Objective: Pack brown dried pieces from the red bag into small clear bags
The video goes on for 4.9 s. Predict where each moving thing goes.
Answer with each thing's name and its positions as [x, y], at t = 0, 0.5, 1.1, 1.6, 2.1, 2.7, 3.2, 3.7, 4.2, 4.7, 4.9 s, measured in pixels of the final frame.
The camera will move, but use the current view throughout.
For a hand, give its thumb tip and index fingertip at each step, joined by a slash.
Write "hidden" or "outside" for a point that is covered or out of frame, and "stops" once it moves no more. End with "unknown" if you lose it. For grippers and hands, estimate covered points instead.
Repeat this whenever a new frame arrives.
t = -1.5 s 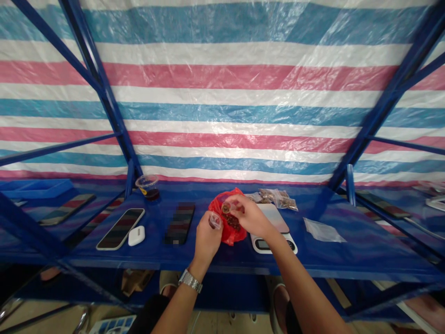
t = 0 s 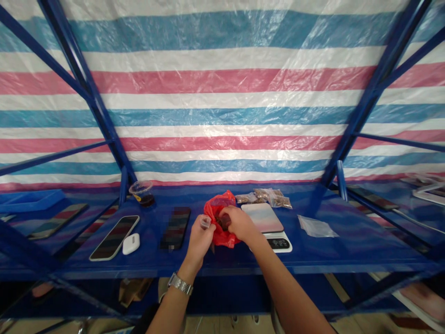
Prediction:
small clear zip bag: [205, 224] [205, 223] [210, 224] [207, 223] [199, 220] [215, 212] [245, 205] [257, 219] stops
small clear scoop cup: [225, 220] [228, 217] [214, 218] [225, 207] [218, 221] hidden hidden [228, 223] stops
left hand: [214, 226]/[211, 224] [213, 226]/[210, 223] [216, 221]/[215, 220] [211, 222]/[211, 223] [204, 221]/[204, 217] [222, 219]/[210, 202] [220, 218]/[212, 201] [214, 215]/[217, 210] [216, 216]/[223, 214] [225, 226]/[233, 225] [238, 236]/[246, 238]
right hand: [232, 226]/[220, 219] [229, 224]/[222, 218] [221, 217]/[205, 218] [229, 213]/[218, 208] [208, 229]/[205, 225] [227, 202]/[222, 204] [253, 196]/[250, 192] [276, 200]/[271, 197] [276, 203]/[270, 200] [267, 203]/[264, 204] [265, 205]/[263, 206]

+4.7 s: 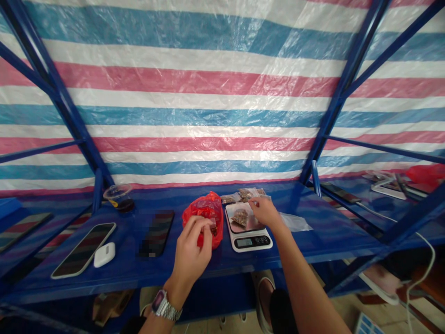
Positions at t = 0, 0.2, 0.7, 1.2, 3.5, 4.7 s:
small clear zip bag: [241, 218] [241, 218] [231, 206] [215, 220] [206, 224] [244, 219]
left hand: [206, 227]/[214, 226] [220, 237]/[227, 238] [215, 229]/[215, 217] [220, 223]/[218, 221] [210, 226]/[203, 219] [224, 242]/[231, 225]
right hand: [250, 202]/[247, 203] [248, 204]/[246, 205] [238, 196]/[237, 198] [214, 207]/[211, 202] [207, 213]/[204, 209] [261, 199]/[257, 198]

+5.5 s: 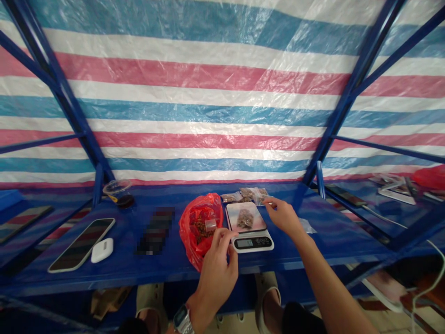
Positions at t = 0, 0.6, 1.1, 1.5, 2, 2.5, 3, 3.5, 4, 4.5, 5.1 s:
small clear zip bag: [245, 219] [245, 219] [242, 219] [199, 225] [181, 234] [187, 226] [197, 224] [190, 222] [208, 210] [241, 215] [241, 215]
small clear scoop cup: [211, 225] [211, 225] [211, 225] [209, 225] [208, 227] [213, 218] [201, 219] [202, 217] [203, 221] [203, 225] [203, 225]
left hand: [231, 245]/[241, 234] [230, 247]/[241, 237] [233, 244]/[236, 229] [212, 222]/[197, 206] [188, 234]/[184, 220] [194, 225]/[191, 215] [201, 223]/[201, 214] [193, 220]/[189, 209] [207, 220]/[192, 198] [205, 221]/[196, 202] [199, 219]/[196, 202]
right hand: [268, 204]/[263, 204] [260, 204]/[258, 208] [248, 205]/[247, 212] [202, 223]/[202, 230] [214, 229]/[203, 225] [212, 222]/[205, 216] [207, 219]/[193, 220] [205, 217]/[198, 209] [223, 202]/[220, 204] [256, 203]/[253, 202] [264, 202]/[259, 203]

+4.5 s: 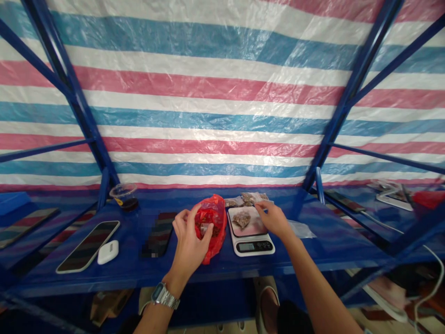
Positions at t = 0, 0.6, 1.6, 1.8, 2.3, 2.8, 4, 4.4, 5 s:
small clear zip bag: [242, 220] [242, 220] [242, 220] [238, 217] [223, 224] [218, 226] [220, 227] [222, 226] [222, 231]
left hand: [209, 224]/[200, 206] [204, 222]/[201, 206] [214, 229]/[219, 219] [221, 230]/[224, 219] [223, 218]/[224, 219] [217, 219]/[220, 218] [216, 219]/[219, 219] [220, 218]/[223, 219] [224, 224]/[226, 228]
right hand: [257, 207]/[254, 207] [265, 207]/[260, 208] [255, 212]/[253, 213] [249, 209]/[248, 211] [231, 212]/[231, 203] [224, 214]/[228, 205] [223, 215]/[224, 205] [223, 214]/[226, 203] [225, 221]/[224, 207]

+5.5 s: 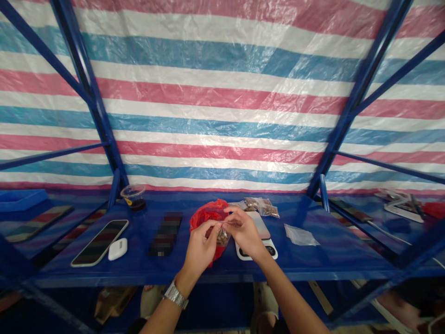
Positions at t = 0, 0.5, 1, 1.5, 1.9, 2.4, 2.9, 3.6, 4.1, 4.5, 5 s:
small clear zip bag: [222, 234] [281, 201] [267, 208] stops
small clear zip bag: hidden hidden [293, 234] [291, 230] [235, 236] [210, 234] [197, 235] [203, 233] [199, 245] [185, 227] [195, 230]
left hand: [221, 225]/[225, 229] [203, 216]/[214, 218] [200, 217]/[210, 223] [213, 220]/[221, 226] [239, 243]/[237, 220] [215, 239]/[215, 217] [195, 238]/[202, 222] [208, 232]/[207, 230] [206, 244]/[199, 245] [186, 232]/[186, 227] [194, 236]/[199, 226]
right hand: [221, 225]/[224, 213] [275, 195]/[279, 195] [291, 215]/[286, 209] [297, 229]/[293, 224] [240, 233]/[238, 226] [217, 227]/[215, 221] [199, 238]/[195, 245] [215, 225]/[209, 233] [213, 233]/[204, 226] [223, 233]/[219, 229] [219, 227]/[209, 217]

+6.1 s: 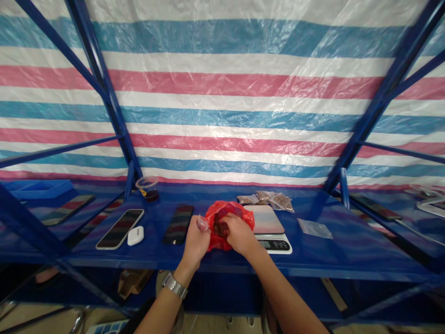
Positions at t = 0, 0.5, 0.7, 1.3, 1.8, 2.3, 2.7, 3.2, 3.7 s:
small clear zip bag: [202, 224] [204, 220] [204, 221] [212, 224] [210, 221] [209, 219] [199, 223] [209, 221] hidden
small clear scoop cup: [223, 227] [226, 224] [228, 221] [215, 219] [212, 216] [213, 217] [225, 218] stops
left hand: [205, 230]/[206, 224] [210, 227]/[210, 221] [206, 224]/[209, 219] [216, 225]/[217, 219] [213, 223]/[215, 214] [213, 219]/[213, 210] [207, 217]/[202, 219] [215, 225]/[210, 221] unknown
right hand: [230, 233]/[219, 225] [227, 231]/[217, 223] [226, 225]/[220, 216] [223, 223]/[207, 213] [222, 220]/[207, 209] [224, 220]/[204, 210] [237, 221]/[220, 212] [231, 223]/[220, 217] [230, 225]/[220, 217]

